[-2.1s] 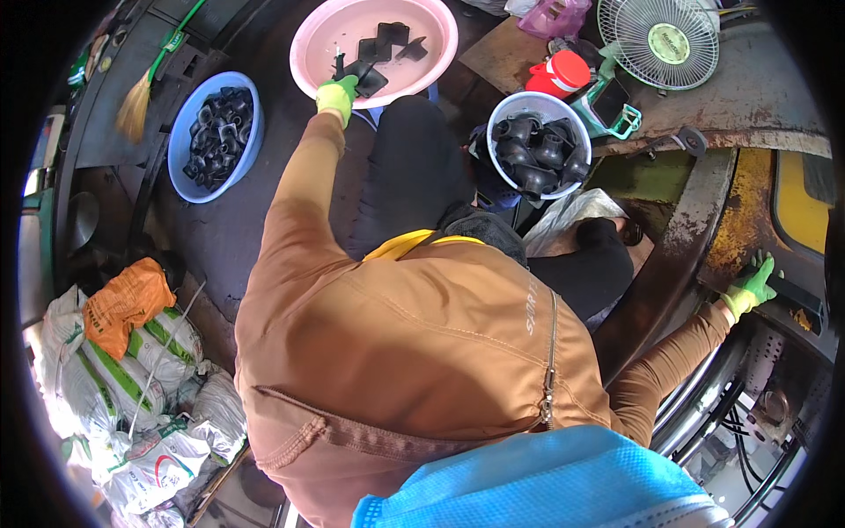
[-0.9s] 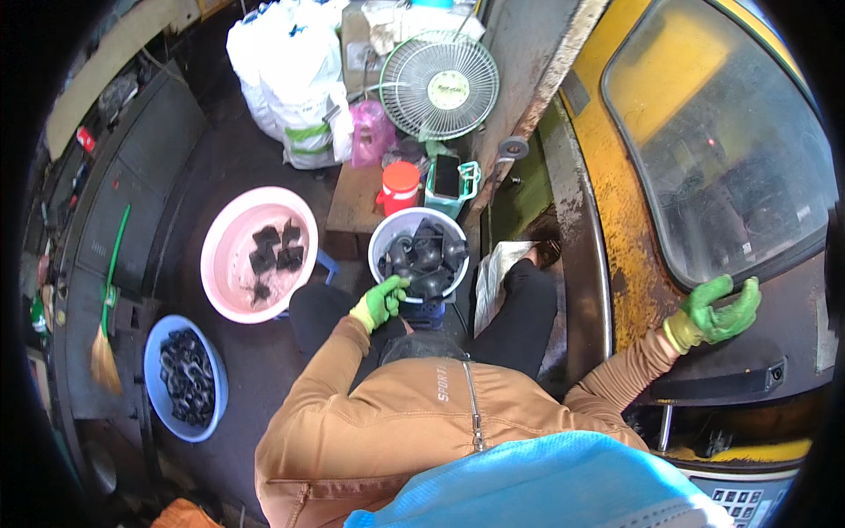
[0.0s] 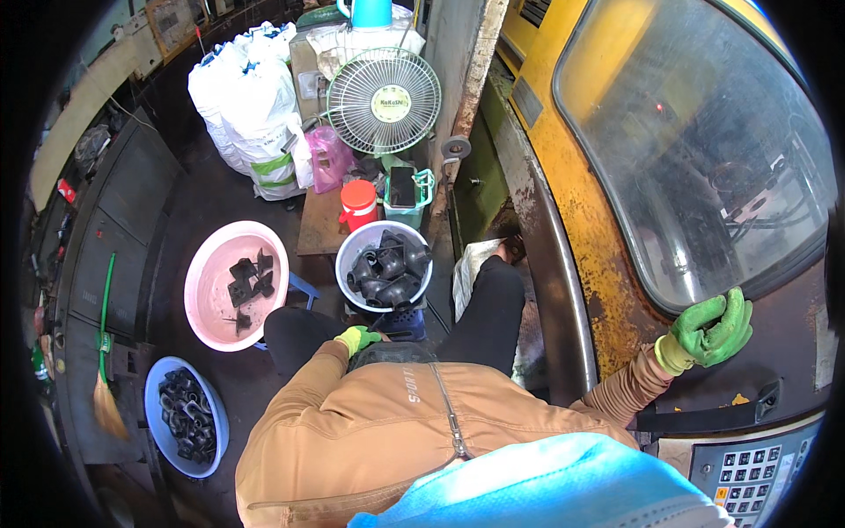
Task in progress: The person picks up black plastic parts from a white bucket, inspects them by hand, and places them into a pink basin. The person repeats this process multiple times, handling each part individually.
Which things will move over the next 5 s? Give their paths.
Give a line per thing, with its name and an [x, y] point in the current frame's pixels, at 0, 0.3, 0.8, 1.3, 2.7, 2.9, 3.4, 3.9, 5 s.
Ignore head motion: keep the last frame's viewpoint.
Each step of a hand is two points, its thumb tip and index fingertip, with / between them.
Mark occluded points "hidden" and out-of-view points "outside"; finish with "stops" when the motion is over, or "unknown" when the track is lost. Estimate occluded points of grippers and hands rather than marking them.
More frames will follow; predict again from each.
trimming knife with green and black handle: [375, 325] [372, 324] [373, 324] [372, 325] [370, 326] [371, 311] [444, 285] [722, 326] [725, 335]
left hand: [375, 341]/[378, 342] [372, 338]/[376, 341] [379, 338]/[373, 341] [378, 341]/[383, 343] [379, 340]/[383, 343] [382, 322]/[383, 334] [428, 325]/[436, 325] [447, 300]/[454, 302] [373, 288]/[380, 292]
right hand: [730, 299]/[738, 290] [730, 298]/[737, 288] [729, 297]/[736, 287] [729, 298]/[736, 287] [728, 305]/[737, 292] [731, 328]/[748, 331] [435, 290]/[425, 289] [748, 323]/[750, 282] [752, 345]/[755, 317]

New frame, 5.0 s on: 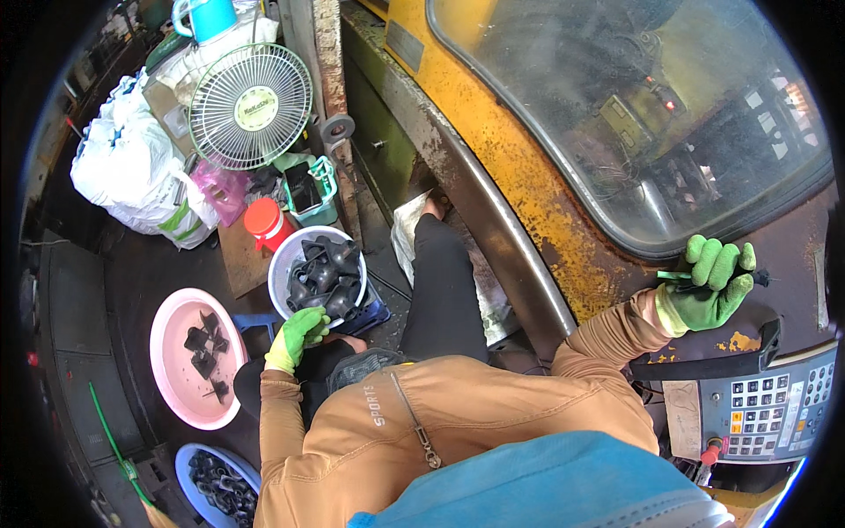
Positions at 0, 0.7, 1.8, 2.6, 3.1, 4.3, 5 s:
yellow sliding machine door with window: [627, 165] [627, 165] [491, 7] outside outside outside outside
trimming knife with green and black handle: [713, 277] [418, 267] [402, 125] [425, 24] [403, 43] [402, 50] [414, 39]
left hand: [314, 313]/[322, 311] [434, 315]/[432, 284] [441, 133]/[445, 114] [445, 27]/[438, 15] [428, 42]/[427, 43] [430, 53]/[422, 59] [435, 46]/[434, 37]
right hand: [745, 285]/[746, 257] [425, 299]/[422, 279] [588, 133]/[596, 128] outside outside outside outside

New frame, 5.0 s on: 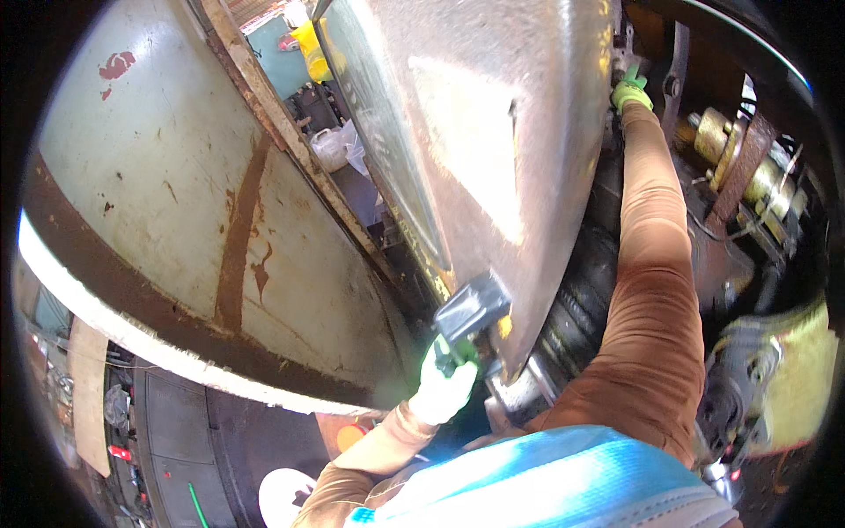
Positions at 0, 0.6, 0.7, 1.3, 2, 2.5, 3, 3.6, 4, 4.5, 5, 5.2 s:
yellow sliding machine door with window: [462, 165] [405, 271] [406, 316] [506, 470] outside outside outside stops
trimming knife with green and black handle: [445, 359] [455, 353] [462, 364] outside outside [394, 523] [392, 523] outside [479, 521] outside hidden hidden
black plastic horn-shaped part: hidden hidden hidden hidden hidden hidden hidden outside [415, 503] outside outside outside
left hand: [473, 367]/[470, 340] [477, 364]/[478, 333] [482, 379]/[481, 345] outside [386, 518]/[399, 515] [392, 516]/[403, 515] [389, 519]/[402, 516] outside [429, 518]/[438, 504] outside/[399, 524] outside outside
right hand: [619, 84]/[630, 72] [653, 155]/[672, 143] [633, 278]/[659, 245] [522, 443]/[555, 418] outside outside [596, 521]/[607, 526] [451, 527]/[440, 520] [468, 504]/[461, 506] [452, 527]/[448, 515] outside outside

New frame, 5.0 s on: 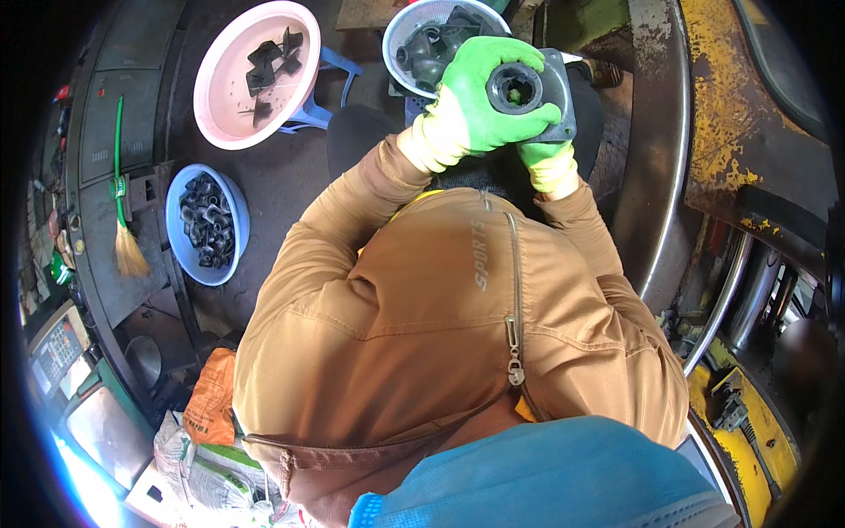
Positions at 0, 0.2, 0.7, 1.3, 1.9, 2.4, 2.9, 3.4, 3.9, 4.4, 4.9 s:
black plastic horn-shaped part: [526, 95] [524, 99] [523, 95] [519, 88] [528, 102] [512, 127] [539, 83] [521, 103] [520, 79] [510, 109] [515, 88]
left hand: [541, 112]/[536, 64] [540, 119]/[543, 72] [539, 117]/[544, 70] [506, 122]/[548, 67] [539, 128]/[556, 80] [507, 161]/[555, 128] [556, 112]/[550, 56] [536, 136]/[551, 86] [540, 113]/[546, 61] [521, 148]/[548, 103] [537, 116]/[530, 65]
right hand: [505, 93]/[512, 70] [502, 115]/[511, 80] [498, 117]/[507, 73] [493, 114]/[493, 66] [493, 124]/[500, 69] [505, 126]/[487, 90] [507, 84]/[529, 49] [512, 122]/[502, 75] [497, 92]/[518, 49] [498, 126]/[486, 83] [496, 95]/[502, 61]

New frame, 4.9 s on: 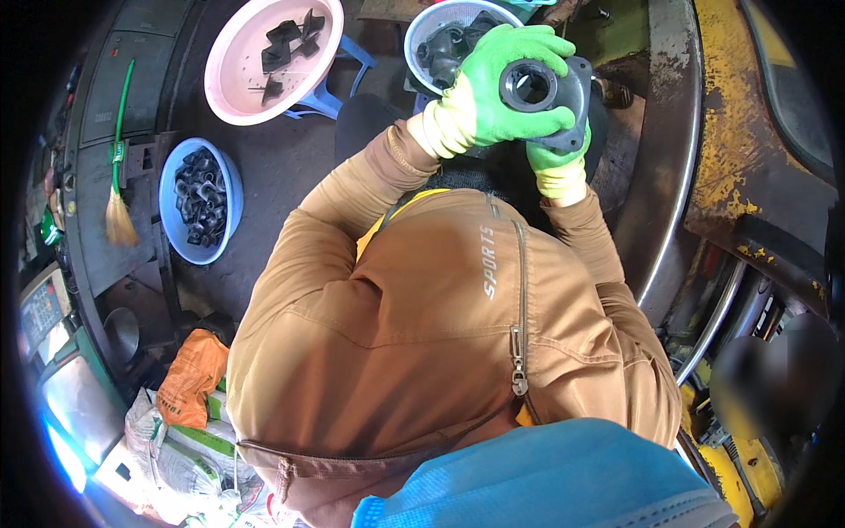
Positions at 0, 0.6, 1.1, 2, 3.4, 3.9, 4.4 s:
trimming knife with green and black handle: hidden hidden [534, 89] [549, 100] [544, 97] [544, 107] [506, 134]
black plastic horn-shaped part: [541, 96] [530, 127] [277, 106] [241, 134] hidden hidden hidden
black plastic horn-shaped part: hidden hidden hidden hidden [439, 66] [454, 55] [462, 74]
left hand: [560, 126]/[561, 76] [532, 161]/[561, 124] [308, 93]/[290, 86] [231, 139]/[243, 125] [362, 56]/[363, 41] [450, 52]/[452, 50] [478, 91]/[474, 31]
right hand: [519, 100]/[530, 69] [512, 152]/[500, 101] [533, 52]/[511, 58] [551, 64]/[533, 68] [553, 71]/[535, 74] [543, 72]/[529, 76] [502, 80]/[489, 76]

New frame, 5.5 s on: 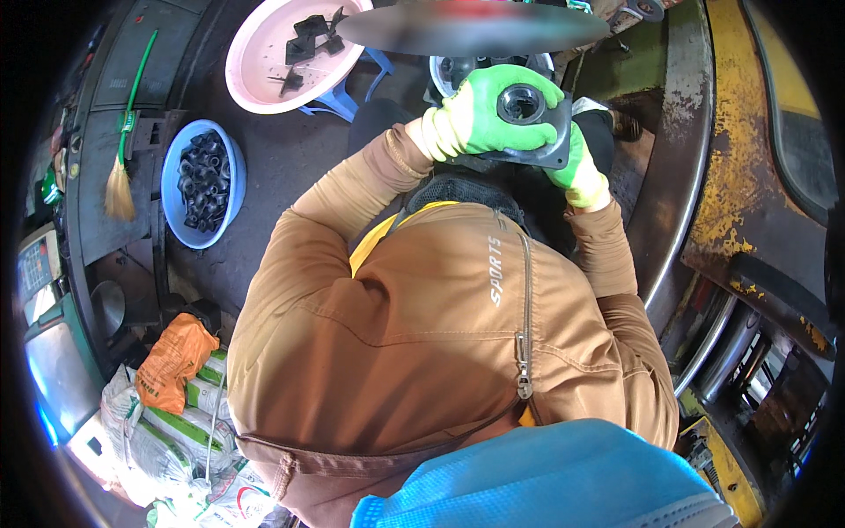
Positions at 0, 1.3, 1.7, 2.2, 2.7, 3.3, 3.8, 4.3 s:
black plastic horn-shaped part: [528, 119] [524, 147] [551, 104] [539, 121] [532, 161] [549, 115] [532, 169] [397, 7]
left hand: [549, 140]/[557, 105] [524, 175]/[556, 153] [568, 135]/[569, 82] [550, 146]/[566, 106] [518, 186]/[565, 164] [562, 141]/[574, 99] [517, 203]/[556, 185] [442, 19]/outside
right hand: [516, 141]/[513, 98] [515, 157]/[502, 121] [523, 103]/[540, 73] [512, 148]/[521, 96] [516, 160]/[507, 125] [512, 115]/[542, 69] [533, 168]/[510, 148] [534, 62]/[534, 67]

